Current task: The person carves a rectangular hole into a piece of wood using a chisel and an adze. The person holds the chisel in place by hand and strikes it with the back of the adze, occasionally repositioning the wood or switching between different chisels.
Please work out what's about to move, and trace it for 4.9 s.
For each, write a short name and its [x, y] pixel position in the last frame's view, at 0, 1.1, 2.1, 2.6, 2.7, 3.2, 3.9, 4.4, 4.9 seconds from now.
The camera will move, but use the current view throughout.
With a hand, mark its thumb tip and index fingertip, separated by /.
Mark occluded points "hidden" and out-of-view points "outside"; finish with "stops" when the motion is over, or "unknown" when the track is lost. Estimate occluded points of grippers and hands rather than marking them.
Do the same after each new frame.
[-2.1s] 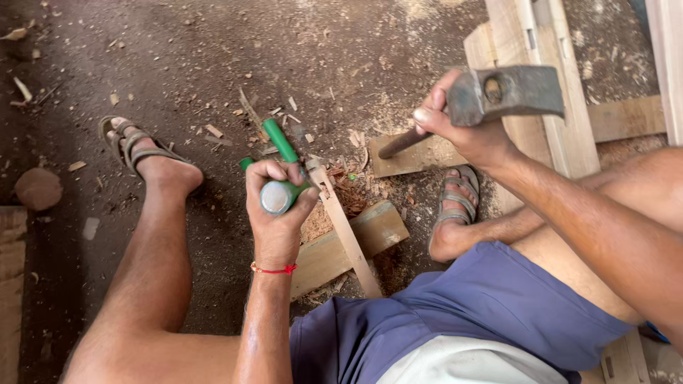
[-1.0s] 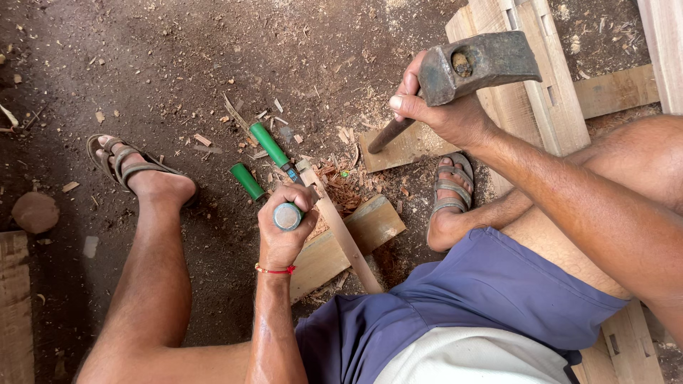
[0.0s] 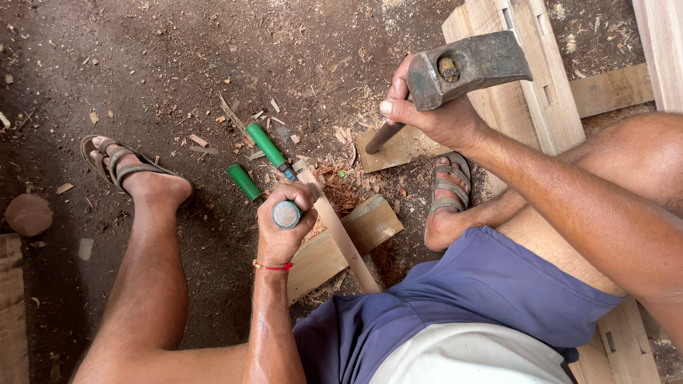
adze with steel head and dark wooden handle: [454, 77] [366, 182] [361, 203] [358, 192] [348, 197] [357, 219] [431, 133] [432, 132] [429, 120]
green-handled wide chisel with grey metal cap: [289, 212] hidden hidden hidden hidden hidden [251, 192] [274, 193] [281, 195]
left hand: [316, 214]/[304, 207] [321, 202]/[310, 185] [329, 206]/[320, 194] [324, 197]/[318, 193] [322, 198]/[317, 190] [322, 193]/[320, 186] [282, 186]/[268, 179] [302, 195]/[288, 188] [307, 199]/[296, 190]
right hand: [386, 107]/[400, 97] [320, 186]/[327, 182] [323, 204]/[332, 195] [332, 192]/[320, 184] [316, 205]/[311, 192] [315, 213]/[327, 199] [356, 157]/[376, 149] [357, 162]/[375, 154] [353, 160]/[372, 149]

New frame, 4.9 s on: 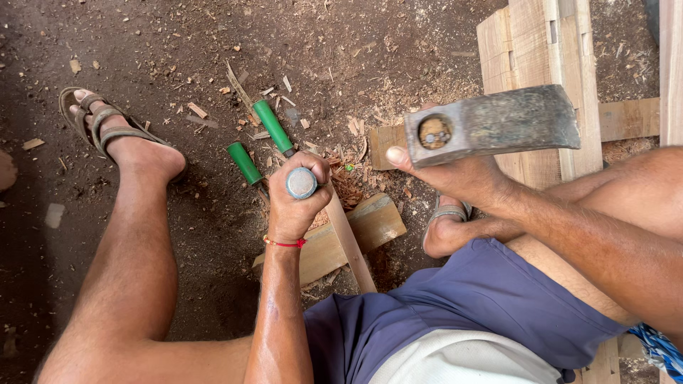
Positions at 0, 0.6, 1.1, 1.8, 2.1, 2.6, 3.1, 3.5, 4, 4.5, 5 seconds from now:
adze with steel head and dark wooden handle: [480, 128] [450, 140] [374, 159] [431, 137] [422, 148] [390, 166] [386, 174] [385, 195] [397, 162] [506, 101] [497, 77]
green-handled wide chisel with grey metal cap: [303, 183] [306, 185] [306, 184] [306, 183] [306, 183] hidden hidden hidden hidden [265, 182] [295, 203]
left hand: [329, 191]/[320, 181] [331, 192]/[323, 182] [346, 186]/[331, 157] [330, 188]/[323, 178] [339, 181]/[327, 173] [350, 178]/[340, 172] [351, 178]/[345, 171] [341, 186]/[336, 185] [348, 191]/[345, 169] [300, 175]/[283, 161] [319, 210]/[311, 198]
right hand: [391, 157]/[410, 149] [381, 180]/[382, 148] [357, 178]/[358, 170] [385, 173]/[383, 167] [385, 175]/[385, 172] [371, 180]/[378, 180] [340, 191]/[335, 165] [347, 207]/[351, 180] [368, 164]/[351, 161] [379, 137]/[398, 109] [402, 126]/[408, 102]

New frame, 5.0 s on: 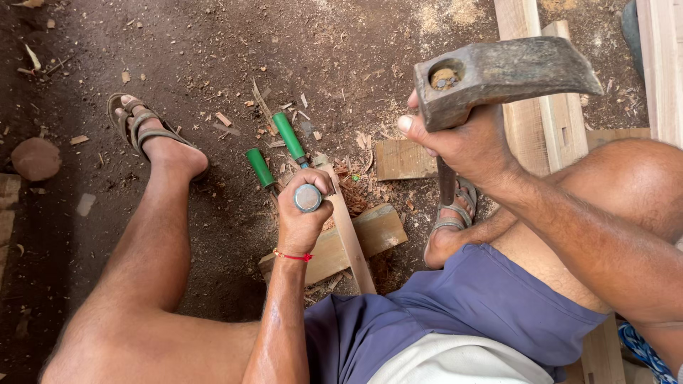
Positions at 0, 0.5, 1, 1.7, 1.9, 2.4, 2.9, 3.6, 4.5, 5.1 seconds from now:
adze with steel head and dark wooden handle: [486, 85] [475, 105] [429, 146] [419, 163] [405, 170] [401, 176] [389, 182] [456, 144] [440, 129] [411, 177]
green-handled wide chisel with grey metal cap: [308, 197] [316, 194] [321, 190] [315, 188] [319, 186] hidden hidden [293, 175] [318, 179] hidden
left hand: [329, 207]/[323, 193] [335, 206]/[330, 192] [340, 200]/[335, 187] [341, 197]/[332, 183] [352, 188]/[340, 175] [352, 176]/[347, 173] [355, 183]/[348, 177] [329, 164]/[310, 163] [344, 181]/[334, 174] [351, 176]/[345, 175]
right hand: [406, 125]/[412, 106] [394, 155]/[402, 134] [377, 172]/[371, 150] [373, 187]/[364, 169] [372, 198]/[364, 174] [359, 184]/[354, 159] [350, 185]/[359, 169] [375, 176]/[376, 147] [388, 175]/[392, 152] [361, 192]/[361, 182]

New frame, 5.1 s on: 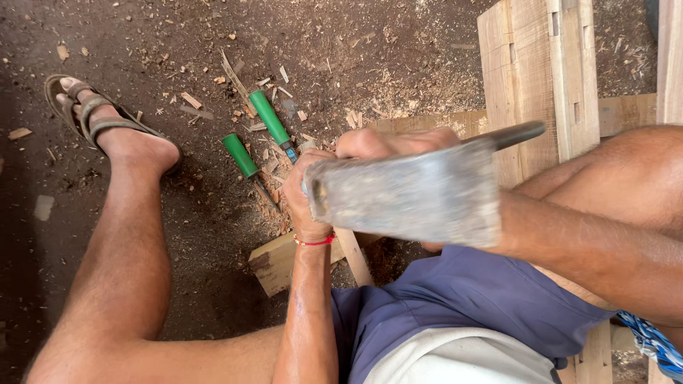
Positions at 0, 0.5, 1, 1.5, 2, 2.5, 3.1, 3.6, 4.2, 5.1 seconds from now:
adze with steel head and dark wooden handle: [416, 190] [391, 176] [390, 159] [434, 95] [420, 106] [416, 130] [418, 171] [403, 177] [477, 132] [527, 74]
green-handled wide chisel with grey metal cap: hidden hidden [302, 179] [294, 192] [301, 195] [301, 194] [313, 194] [300, 172] [284, 144] [266, 164]
left hand: [342, 172]/[336, 171] [344, 175]/[334, 173] [336, 172]/[321, 165] [316, 192]/[306, 179] [326, 202]/[316, 188] [325, 202]/[317, 188] [347, 190]/[333, 179] [355, 181]/[346, 178] [318, 136]/[294, 131] [292, 139]/[262, 121]
right hand: [360, 211]/[358, 194] [354, 181]/[343, 165] [366, 177]/[342, 165] [377, 162]/[384, 117] [380, 161]/[389, 140] [379, 174]/[374, 149] [374, 228]/[359, 186] [350, 184]/[349, 169] [392, 147]/[404, 126] [466, 88]/[488, 71]

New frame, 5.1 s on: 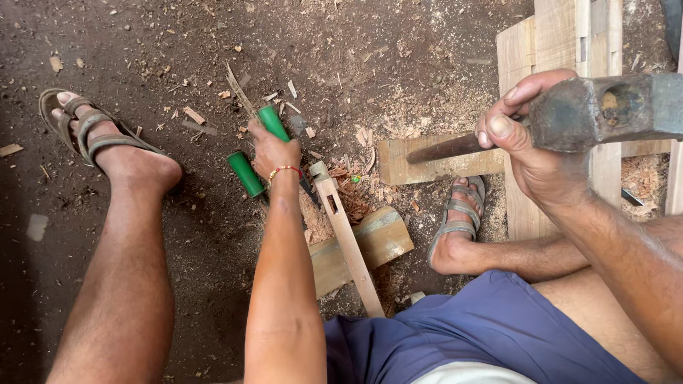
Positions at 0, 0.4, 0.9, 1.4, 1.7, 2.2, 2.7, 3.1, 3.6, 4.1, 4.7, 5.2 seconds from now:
adze with steel head and dark wooden handle: [571, 117] [559, 123] [547, 127] [537, 136] [539, 176] [439, 230] [561, 202] [538, 140] [530, 190] [461, 227] [536, 160] [544, 150]
green-handled chisel with blue label and pale end: [276, 130] [254, 145] [296, 253] [290, 220] [354, 255] [348, 286] [258, 287] [261, 226] [316, 239] [333, 234] [336, 279] [355, 320]
left hand: [292, 148]/[260, 128] [278, 121]/[262, 117] [343, 199]/[319, 202] [348, 193]/[329, 198] [380, 223]/[370, 205] [368, 238]/[356, 222] [345, 203]/[318, 206] [337, 210]/[316, 213] [373, 229]/[355, 225] [363, 216]/[351, 211] [339, 205]/[288, 183] [337, 236]/[333, 224]
right hand: [497, 126]/[522, 107] [471, 129]/[491, 106] [454, 136]/[459, 127] [438, 154]/[450, 143] [419, 217]/[433, 169] [384, 236]/[392, 231] [437, 197]/[457, 172] [451, 171]/[468, 152] [408, 233]/[435, 162] [393, 262]/[390, 199] [449, 162]/[466, 148] [448, 169]/[452, 152]

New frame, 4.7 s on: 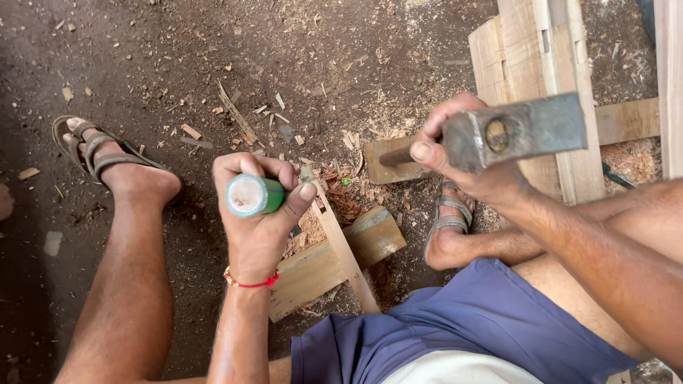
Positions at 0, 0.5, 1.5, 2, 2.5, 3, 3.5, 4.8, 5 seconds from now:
adze with steel head and dark wooden handle: [496, 137] [499, 125] [433, 216] [439, 215] [414, 197] [408, 211] [408, 210] [392, 231] [411, 275]
green-handled chisel with blue label and pale end: [261, 196] [290, 211] [331, 194] [331, 186] [322, 186] [314, 186] [305, 185] [302, 224] [300, 226]
left hand: [314, 187]/[264, 167] [320, 223]/[313, 210] [359, 209]/[367, 184] [366, 211]/[361, 184] [355, 203]/[350, 172] [355, 194]/[349, 182] [342, 193]/[337, 174] [341, 216]/[332, 204] [340, 221]/[329, 208]
right hand: [417, 146]/[434, 133] [414, 150]/[418, 136] [391, 226]/[388, 206] [378, 223]/[381, 207] [394, 192]/[378, 184] [354, 216]/[379, 195] [355, 219]/[373, 198] [345, 236]/[355, 216] [370, 302]/[381, 249]

